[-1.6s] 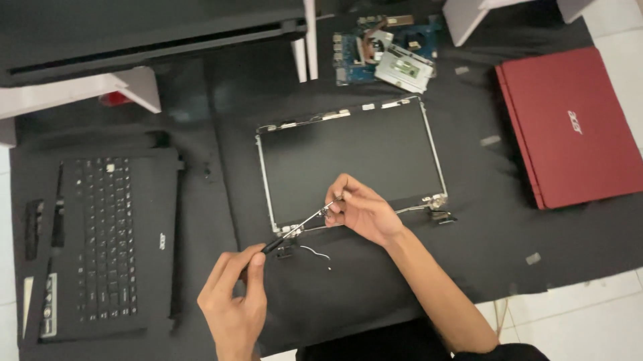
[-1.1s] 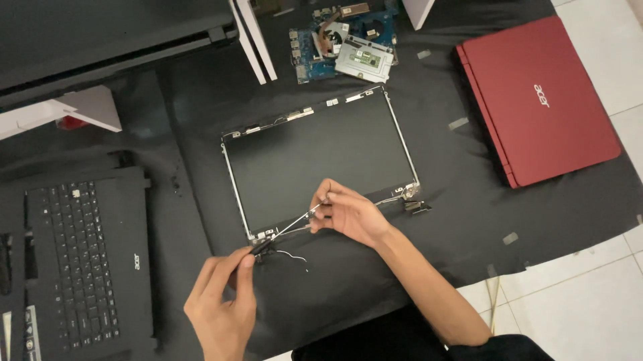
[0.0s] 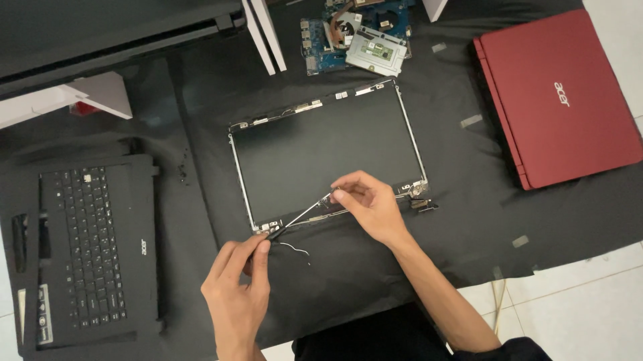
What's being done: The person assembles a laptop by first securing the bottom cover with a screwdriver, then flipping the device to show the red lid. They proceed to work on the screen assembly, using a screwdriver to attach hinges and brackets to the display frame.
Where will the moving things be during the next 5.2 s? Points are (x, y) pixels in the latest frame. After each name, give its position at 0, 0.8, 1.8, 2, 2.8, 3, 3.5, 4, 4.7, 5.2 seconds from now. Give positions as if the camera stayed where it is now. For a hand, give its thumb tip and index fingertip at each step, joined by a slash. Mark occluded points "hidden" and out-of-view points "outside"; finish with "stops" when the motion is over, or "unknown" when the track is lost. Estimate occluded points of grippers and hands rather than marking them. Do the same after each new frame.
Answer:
black-handled screwdriver: (285, 228) (301, 228) (308, 226) (308, 226) (308, 226) (309, 227) (311, 226) (317, 224) (336, 219) (377, 205)
tiny screw: hidden (354, 192) (361, 193) (362, 192) (361, 193) (363, 193) (364, 194) (367, 191) (377, 190) hidden
left hand: (266, 241)/(262, 233) (278, 242)/(274, 234) (285, 240)/(281, 232) (284, 239)/(282, 230) (285, 237)/(282, 231) (285, 239)/(282, 232) (287, 238)/(284, 232) (294, 237)/(292, 231) (315, 232)/(312, 225) (365, 217)/(366, 204)
right hand: (338, 194)/(334, 187) (361, 190)/(348, 189) (371, 190)/(364, 183) (372, 190)/(365, 184) (374, 191)/(369, 173) (372, 193)/(366, 181) (375, 192)/(368, 182) (379, 190)/(375, 179) (387, 192)/(386, 179) (430, 196)/(429, 182)

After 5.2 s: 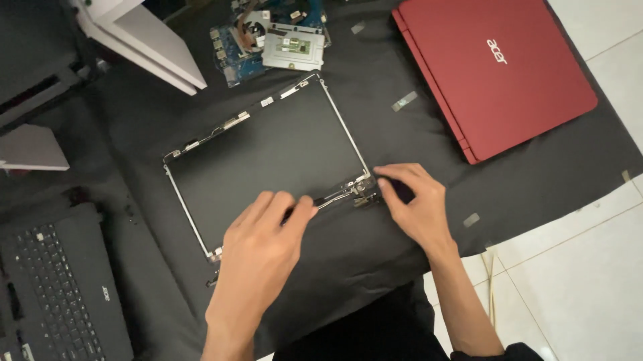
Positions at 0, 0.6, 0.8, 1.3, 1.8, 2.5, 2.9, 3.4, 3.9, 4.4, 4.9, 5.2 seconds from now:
black-handled screwdriver: (318, 203) (351, 194) (355, 193) hidden hidden hidden hidden hidden (116, 275) (63, 311) (59, 330) (62, 325)
left hand: (309, 217)/(306, 205) (328, 221)/(336, 197) (329, 220)/(335, 205) (344, 202)/(337, 193) (355, 194)/(351, 182) (372, 195)/(369, 188) (352, 197)/(349, 183) (356, 200)/(351, 194) (116, 290)/(114, 289) (59, 331)/(59, 329) (56, 348)/(53, 348) (58, 345)/(56, 344)
right hand: (385, 178)/(381, 165) (379, 187)/(373, 174) (378, 189)/(373, 178) (376, 192)/(371, 181) (375, 201)/(375, 184) (374, 200)/(376, 181) (375, 201)/(375, 183) (374, 203)/(371, 185) (343, 204)/(340, 194) (161, 246)/(149, 230) (128, 222)/(124, 214) (126, 220)/(127, 215)

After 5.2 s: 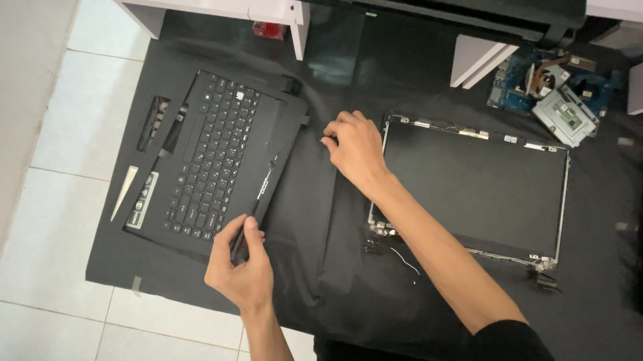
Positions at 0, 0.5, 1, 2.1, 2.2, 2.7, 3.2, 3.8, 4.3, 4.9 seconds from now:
black-handled screwdriver: (257, 203) (257, 202) (330, 221) (512, 244) (530, 247) (588, 262) (609, 272) (618, 273) (622, 274) (630, 278)
tiny screw: hidden (332, 135) (383, 170) (550, 213) (563, 219) (597, 242) (596, 248) (591, 252) (583, 248) (581, 250)
left hand: (248, 219)/(244, 216) (248, 221)/(243, 219) (312, 238)/(308, 231) (483, 253)/(488, 248) (500, 256)/(507, 252) (561, 269)/(573, 264) (583, 277)/(598, 272) (576, 282)/(616, 276) (593, 281)/(614, 274) (608, 286)/(622, 274)
right hand: (325, 141)/(327, 136) (331, 137)/(333, 135) (390, 175)/(393, 170) (553, 217)/(556, 203) (568, 222)/(571, 210) (606, 248)/(609, 235) (604, 253)/(607, 241) (595, 256)/(598, 244) (587, 253)/(591, 243) (586, 254)/(589, 243)

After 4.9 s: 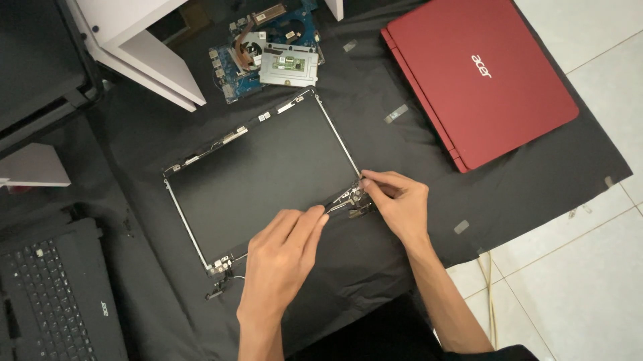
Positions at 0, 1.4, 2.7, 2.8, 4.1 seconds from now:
black-handled screwdriver: (330, 206) (344, 203) hidden hidden hidden
left hand: (323, 221)/(318, 208) (328, 223)/(332, 216) (371, 203)/(371, 187) (351, 198)/(348, 190) (357, 197)/(359, 183)
right hand: (366, 181)/(364, 171) (382, 177)/(377, 159) (376, 179)/(375, 163) stops

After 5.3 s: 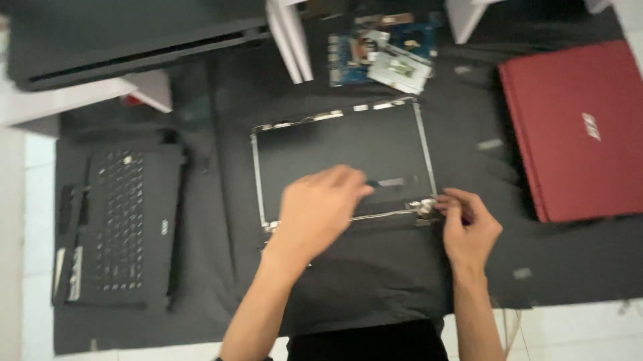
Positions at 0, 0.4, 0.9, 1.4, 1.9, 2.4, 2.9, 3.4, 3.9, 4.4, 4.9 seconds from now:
black-handled screwdriver: (374, 183) (230, 196) (230, 203) (236, 207) (246, 197) stops
left hand: (371, 198)/(361, 192) (238, 211)/(235, 214) (246, 213)/(238, 227) (249, 219)/(241, 227) (293, 243)/(283, 227) (295, 241)/(289, 222) (293, 240)/(288, 222) (300, 243)/(291, 222) (304, 242)/(297, 220) (356, 235)/(350, 212) (385, 241)/(382, 210)
right hand: (455, 199)/(448, 191) (437, 202)/(438, 192) (442, 204)/(442, 196) (442, 204)/(446, 192) (439, 211)/(436, 198) (452, 213)/(439, 202) (439, 215)/(432, 200) (416, 223)/(412, 204) (413, 243)/(415, 231) (416, 233)/(428, 212) (418, 217)/(422, 204)

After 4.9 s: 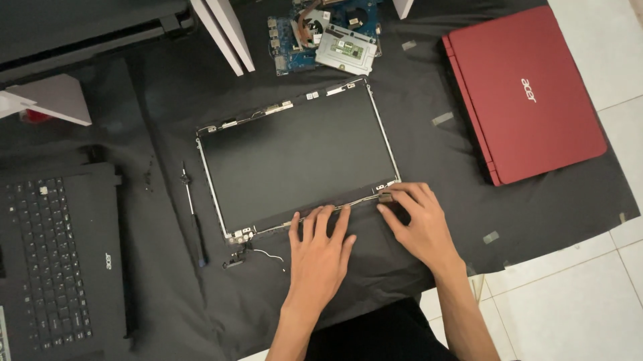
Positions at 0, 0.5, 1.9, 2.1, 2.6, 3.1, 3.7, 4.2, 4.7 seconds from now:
display cable with black hinge cover: (386, 199) (389, 193) (392, 199) (391, 200) (388, 205) (388, 216) (385, 224) (386, 221) (393, 225)
left hand: (353, 238)/(345, 207) (360, 234)/(355, 202) (369, 235)/(366, 202) (371, 235)/(368, 201) (376, 237)/(372, 202) (367, 234)/(373, 202) (365, 233)/(380, 201) (359, 239)/(381, 205) (362, 245)/(378, 213)
right hand: (383, 208)/(385, 194) (386, 208)/(387, 198) (387, 209)/(390, 200) (386, 211)/(388, 202) (396, 214)/(397, 199) (386, 225)/(390, 222) (380, 237)/(385, 235) (381, 234)/(384, 224) (384, 237)/(389, 226)

